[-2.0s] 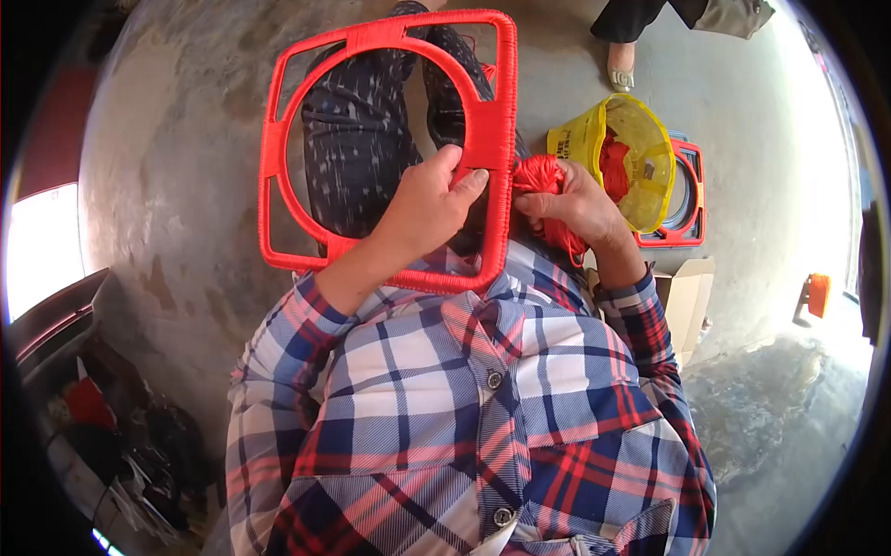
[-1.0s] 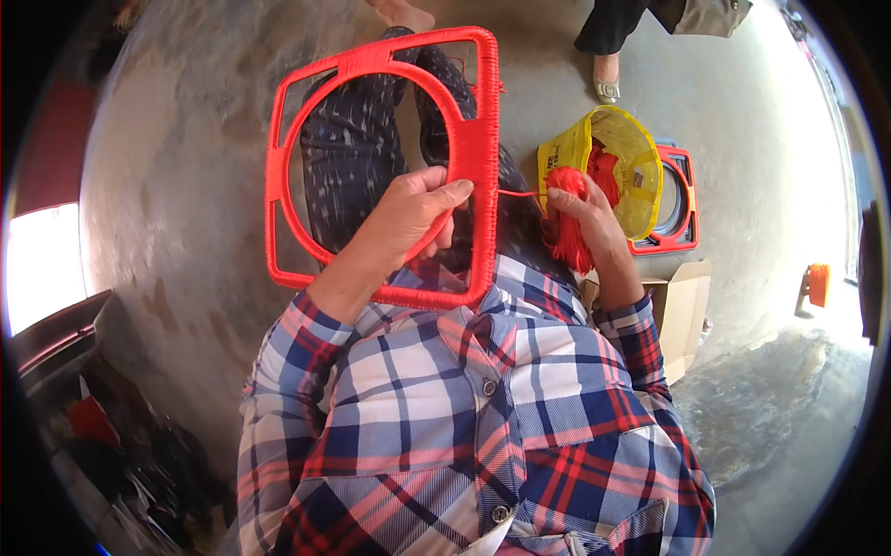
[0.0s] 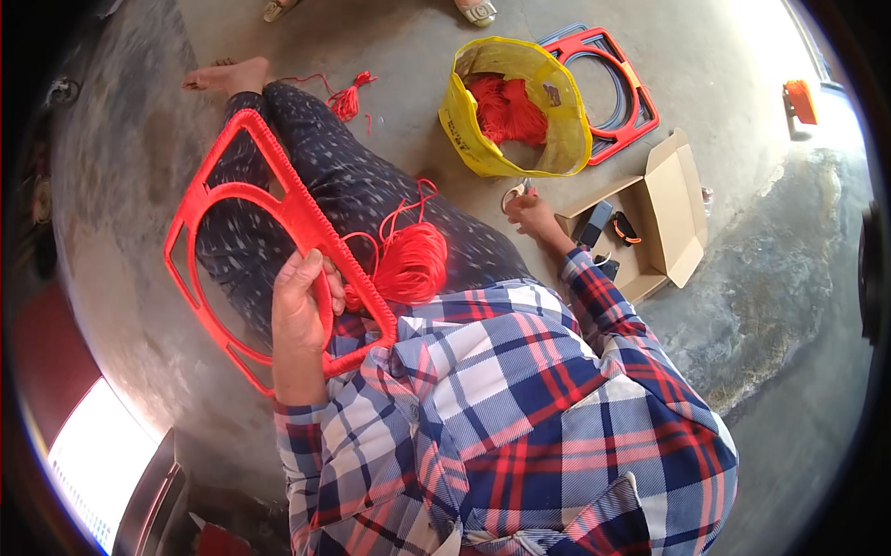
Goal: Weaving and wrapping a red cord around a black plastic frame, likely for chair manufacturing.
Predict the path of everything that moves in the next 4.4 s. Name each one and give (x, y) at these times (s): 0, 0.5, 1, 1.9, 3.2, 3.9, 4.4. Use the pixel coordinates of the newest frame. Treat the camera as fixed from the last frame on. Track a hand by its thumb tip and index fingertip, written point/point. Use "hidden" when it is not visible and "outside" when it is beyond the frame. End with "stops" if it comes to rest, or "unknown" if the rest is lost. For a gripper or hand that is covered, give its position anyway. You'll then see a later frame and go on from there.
red cord-wrapped square frame: (270, 261) (264, 262) (257, 261) (246, 264) (243, 267) (250, 266) (251, 265)
bundle of red cord: (411, 261) (411, 261) (411, 261) (411, 261) (411, 261) (411, 261) (393, 141)
scissors: (518, 195) (520, 199) (521, 197) (532, 211) (417, 245) (380, 257) (389, 117)
left hand: (312, 253)/(324, 256) (314, 254)/(331, 251) (318, 253)/(332, 253) (315, 225)/(339, 209) (312, 238)/(343, 199) (340, 249)/(353, 216) (351, 245)/(364, 226)
right hand: (506, 209)/(508, 213) (520, 198)/(530, 208) (519, 197)/(526, 201) (522, 222)/(532, 227) (411, 252)/(418, 289) (374, 310)/(382, 216) (361, 173)/(384, 157)

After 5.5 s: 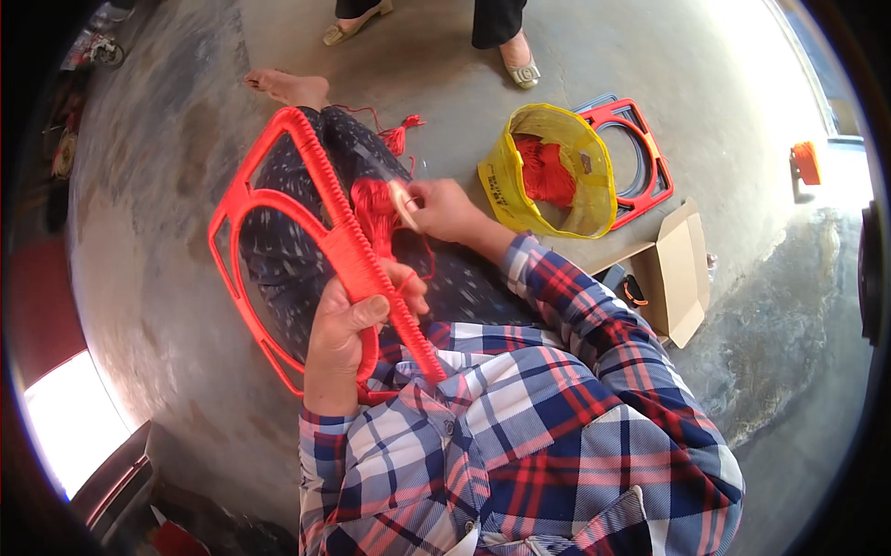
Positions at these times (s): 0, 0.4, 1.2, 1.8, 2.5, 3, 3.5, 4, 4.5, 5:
red cord-wrapped square frame: (309, 267) (316, 271) (263, 283) (257, 280) (282, 285) (265, 299) (260, 305) (259, 305) (258, 313) (269, 310)
bundle of red cord: (373, 211) (600, 155) hidden hidden hidden hidden hidden hidden hidden hidden
scissors: (393, 186) (647, 148) hidden hidden hidden hidden hidden hidden hidden hidden
left hand: (388, 303)/(398, 281) (378, 290)/(397, 251) (380, 271)/(378, 261) (388, 293)/(384, 284) (313, 272)/(292, 275) (257, 144)/(236, 116) (254, 154)/(236, 129) (251, 155)/(241, 128) (273, 161)/(256, 123) (297, 160)/(274, 133)
right hand: (404, 211)/(407, 206) (615, 172)/(614, 152) (522, 264)/(533, 268) (527, 234)/(529, 229) (328, 119)/(316, 139) (323, 138)/(305, 158) (316, 146)/(304, 167) (286, 142)/(285, 131) (287, 148)/(293, 131) (310, 148)/(322, 133)

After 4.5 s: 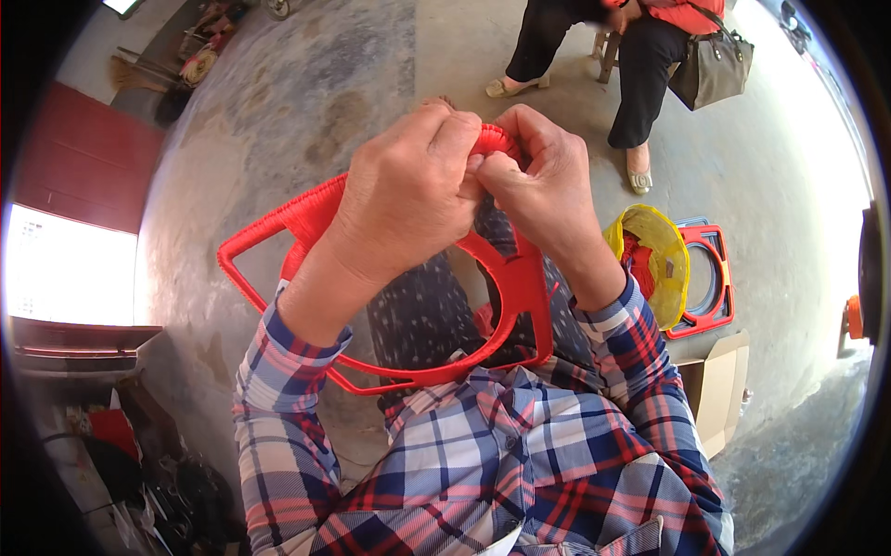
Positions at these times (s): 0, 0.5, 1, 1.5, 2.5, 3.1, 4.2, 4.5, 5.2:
left hand: (472, 160)/(480, 126) (486, 169)/(484, 140) (469, 162)/(489, 133) (476, 155)/(492, 126) (480, 137)/(494, 151) (492, 122)/(496, 146) (488, 176)/(473, 157) (490, 155)/(476, 151) (482, 130)/(482, 147)
right hand: (487, 156)/(491, 147) (502, 166)/(509, 160) (496, 156)/(506, 161) (507, 185)/(498, 183) (520, 165)/(486, 198) (524, 173)/(482, 199) (504, 190)/(484, 200) (514, 184)/(487, 197) (538, 177)/(506, 201)

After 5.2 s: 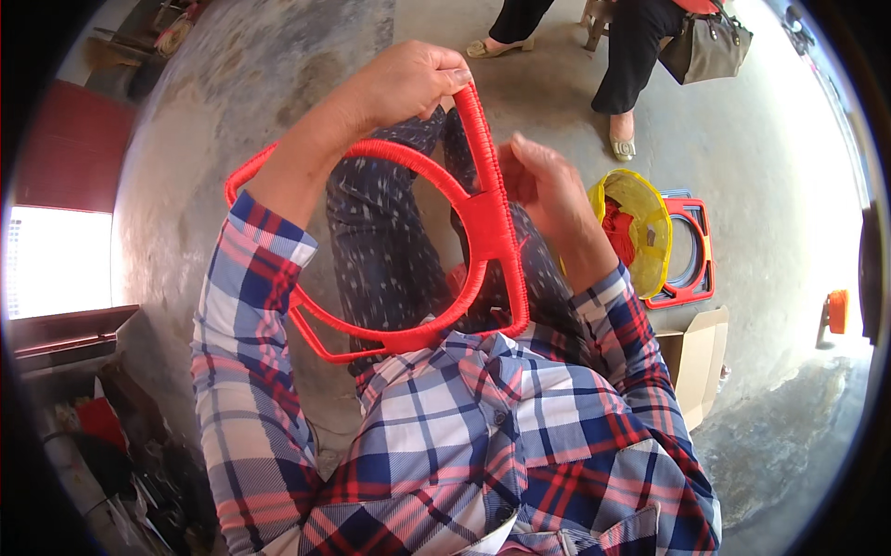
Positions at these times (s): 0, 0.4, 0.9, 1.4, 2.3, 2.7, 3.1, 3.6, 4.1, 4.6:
red cord-wrapped square frame: (381, 234) (376, 231) (393, 166) (416, 204) (416, 215) (388, 214) (381, 218) stops
left hand: (468, 76)/(467, 95) (458, 72)/(458, 92) outside (349, 27)/(345, 54) (343, 70)/(321, 88) (322, 87)/(295, 108) (378, 91)/(354, 106) (396, 98)/(373, 113) (403, 105)/(381, 116) (412, 107)/(383, 117)
right hand: (527, 129)/(491, 154) (488, 164)/(479, 177) (511, 52)/(502, 74) (439, 52)/(445, 61) (410, 70)/(417, 72) (520, 67)/(511, 88) (501, 65)/(501, 90) (448, 140)/(442, 135) (432, 117)/(410, 140) (421, 123)/(418, 163)

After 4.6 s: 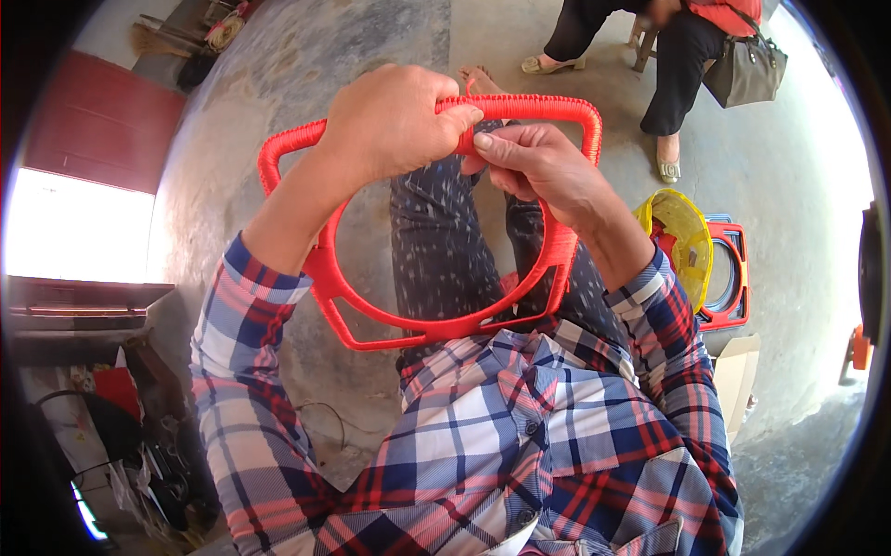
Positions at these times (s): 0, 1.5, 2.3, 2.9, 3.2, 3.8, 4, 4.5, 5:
red cord-wrapped square frame: (433, 225) (432, 221) (434, 224) (424, 228) (419, 226) (414, 190) (417, 190) (415, 159) (428, 151)
left hand: (469, 114)/(440, 123) (430, 90)/(432, 120) (444, 112)/(440, 86) (415, 108)/(418, 108) (419, 117)/(411, 124) (333, 92)/(338, 99) (321, 104)/(325, 110) (313, 122)/(321, 128) (332, 136)/(340, 140)
right hand: (477, 131)/(472, 170) outside/(368, 474) (456, 77)/(467, 86) (600, 72)/(579, 88) (586, 89)/(540, 104) (570, 197)/(547, 207) (546, 243)/(536, 232) (533, 239)/(512, 233) (551, 226)/(535, 219)

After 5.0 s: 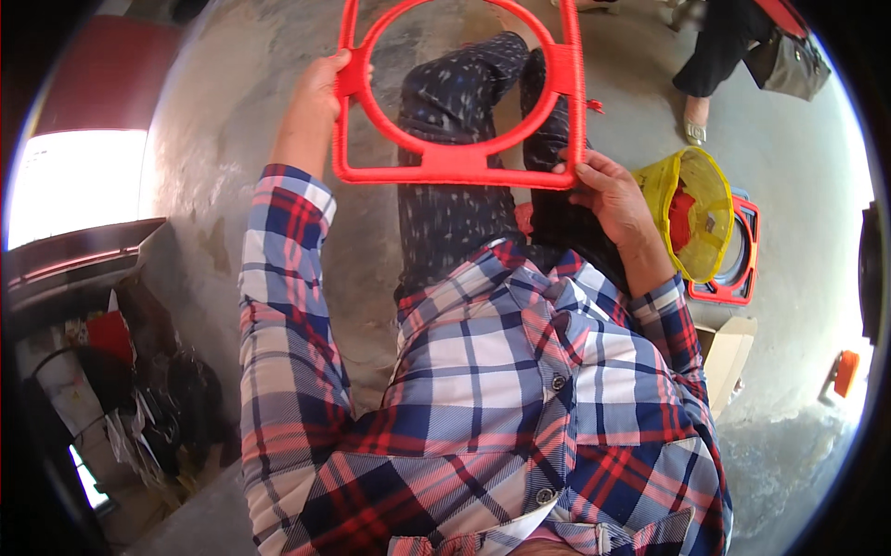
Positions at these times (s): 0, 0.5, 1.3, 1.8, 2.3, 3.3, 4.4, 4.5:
red cord-wrapped square frame: (457, 69) (465, 75) (495, 103) (484, 103) (479, 136) (475, 152) (458, 164) (458, 165)
left hand: (348, 50)/(357, 55) (337, 62)/(349, 62) (335, 46)/(349, 44) (334, 19)/(344, 21) (420, 49)/(400, 31) (555, 167)/(561, 181) (541, 211)/(533, 215) (540, 212)/(534, 219)
right hand: (581, 162)/(564, 153) (580, 180)/(569, 169) (658, 35)/(633, 44) (650, 46)/(641, 64) (613, 126)/(602, 136) (593, 161)/(582, 175) (568, 118)/(564, 136) (568, 120)/(564, 136)

